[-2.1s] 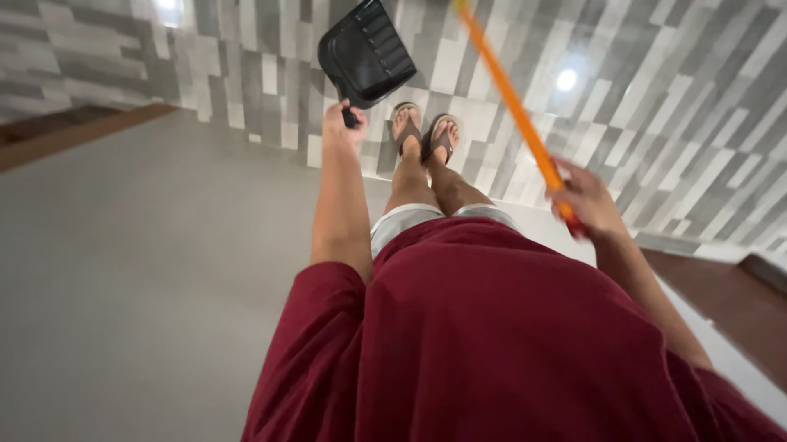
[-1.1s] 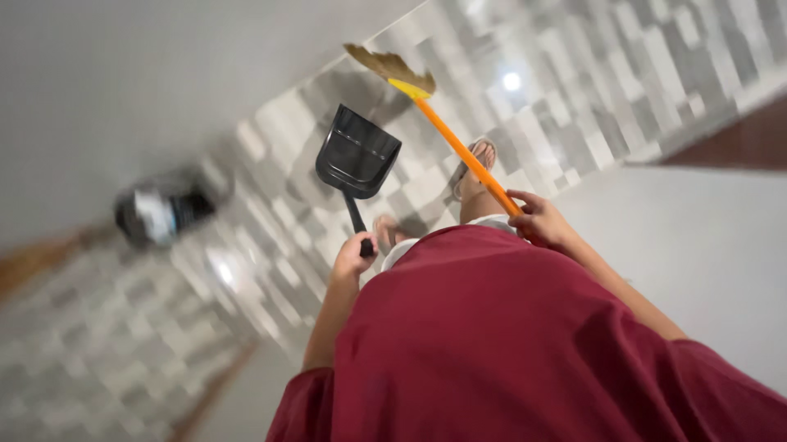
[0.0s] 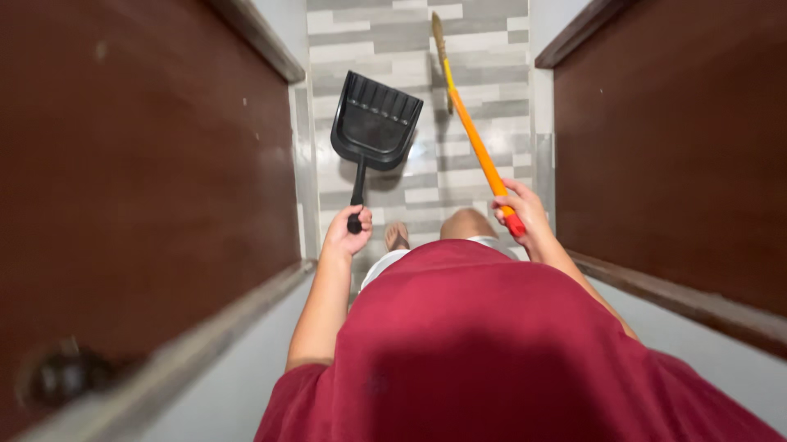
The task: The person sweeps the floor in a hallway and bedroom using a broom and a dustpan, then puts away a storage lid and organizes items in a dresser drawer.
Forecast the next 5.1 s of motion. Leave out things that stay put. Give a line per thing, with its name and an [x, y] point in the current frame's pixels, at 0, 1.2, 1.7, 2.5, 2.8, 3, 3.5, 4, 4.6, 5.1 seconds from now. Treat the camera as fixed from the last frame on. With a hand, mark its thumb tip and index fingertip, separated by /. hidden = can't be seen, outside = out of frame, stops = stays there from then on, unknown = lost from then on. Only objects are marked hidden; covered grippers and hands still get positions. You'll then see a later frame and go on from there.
black dustpan: [375, 124] outside outside outside outside outside outside outside outside outside
straw broom with orange handle: [456, 101] outside outside outside outside outside outside outside outside outside
left hand: [359, 207]/[358, 211] outside outside outside outside outside outside outside outside outside
right hand: [499, 198]/[498, 182] outside outside outside outside outside outside outside outside outside

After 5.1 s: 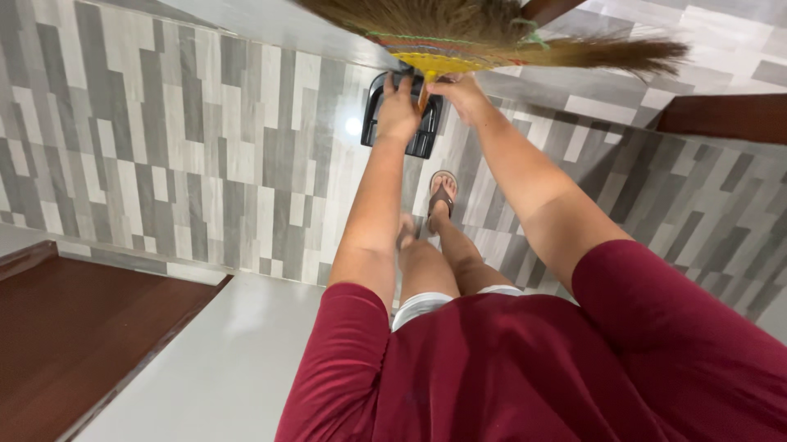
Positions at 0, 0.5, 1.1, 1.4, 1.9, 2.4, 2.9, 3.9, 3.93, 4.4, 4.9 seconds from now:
straw broom with orange handle: [432, 68] [411, 91] stops
left hand: [412, 101]/[410, 72] [458, 150]/[455, 126] outside outside outside outside outside outside outside outside outside
right hand: [431, 91]/[432, 74] [489, 157]/[490, 137] [784, 37]/[766, 34] outside outside outside outside outside outside outside outside

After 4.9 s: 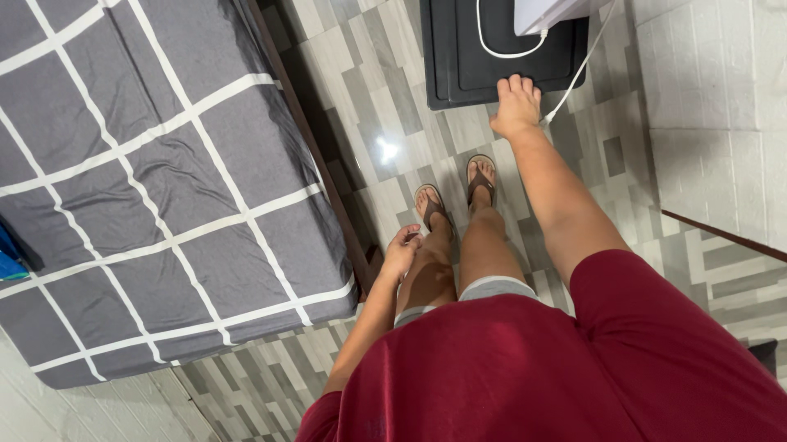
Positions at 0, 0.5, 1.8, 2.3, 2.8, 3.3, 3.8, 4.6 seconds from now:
stacked black lidded storage boxes: [502, 39] [493, 67] [505, 130] stops
white vented appliance with power cord: [553, 12] [553, 12] [577, 109] [619, 87] [614, 70] [474, 167] [219, 196] outside
left hand: [419, 238]/[419, 228] [424, 242]/[423, 230] [594, 214]/[567, 212] [647, 262]/[636, 250] [639, 221]/[596, 182] [502, 319]/[458, 227] [253, 296]/[217, 241] outside
right hand: [496, 118]/[500, 91] [502, 163]/[503, 139] [589, 142]/[596, 119] [668, 222]/[657, 220] [688, 161]/[669, 108] [538, 308]/[505, 235] [243, 288]/[217, 245] outside

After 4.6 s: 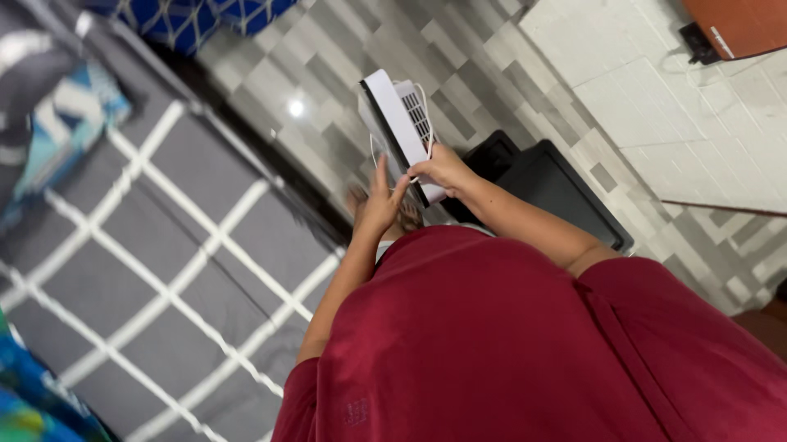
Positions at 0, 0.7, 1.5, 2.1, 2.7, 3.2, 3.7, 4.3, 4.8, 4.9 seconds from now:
white vented appliance with power cord: [400, 133] [460, 28] outside outside outside outside stops
left hand: [405, 178]/[381, 156] [388, 22]/[389, 18] [443, 28]/[443, 29] [442, 22]/[443, 24] [430, 26]/[430, 28] [430, 19]/[430, 23] outside outside outside outside
right hand: [411, 170]/[409, 153] [460, 25]/[462, 26] outside outside outside outside outside outside outside outside

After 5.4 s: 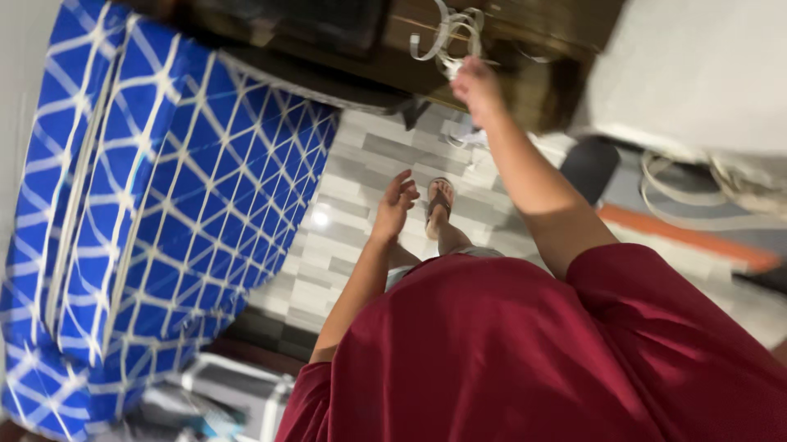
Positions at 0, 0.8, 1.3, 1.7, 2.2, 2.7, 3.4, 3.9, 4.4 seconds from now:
stacked black lidded storage boxes: [549, 316] [549, 316] [581, 330] [572, 314] [559, 324] [564, 329] [609, 328] [622, 380] outside
left hand: [411, 190]/[408, 171] [445, 338]/[453, 329] [529, 388]/[528, 360] [542, 378]/[536, 348] [542, 362]/[528, 345] [557, 396]/[539, 400] outside outside outside
right hand: [459, 73]/[463, 61] [488, 383]/[489, 374] [558, 435]/[561, 423] [630, 411]/[648, 398] [650, 390]/[662, 370] [675, 379]/[669, 366] [687, 362]/[676, 339] [699, 424]/[677, 410] outside

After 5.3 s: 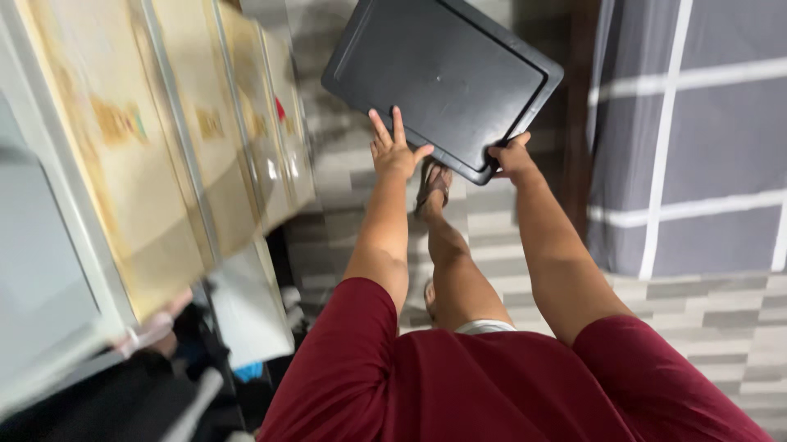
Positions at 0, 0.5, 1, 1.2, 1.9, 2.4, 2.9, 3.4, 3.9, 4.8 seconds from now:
stacked black lidded storage boxes: [443, 80] outside outside outside outside outside outside outside stops
left hand: [434, 147]/[392, 107] outside outside outside outside outside outside outside outside [128, 53]/[100, 93]
right hand: [490, 149]/[511, 135] [462, 30]/[488, 17] outside outside outside outside outside outside [541, 123]/[542, 129] outside

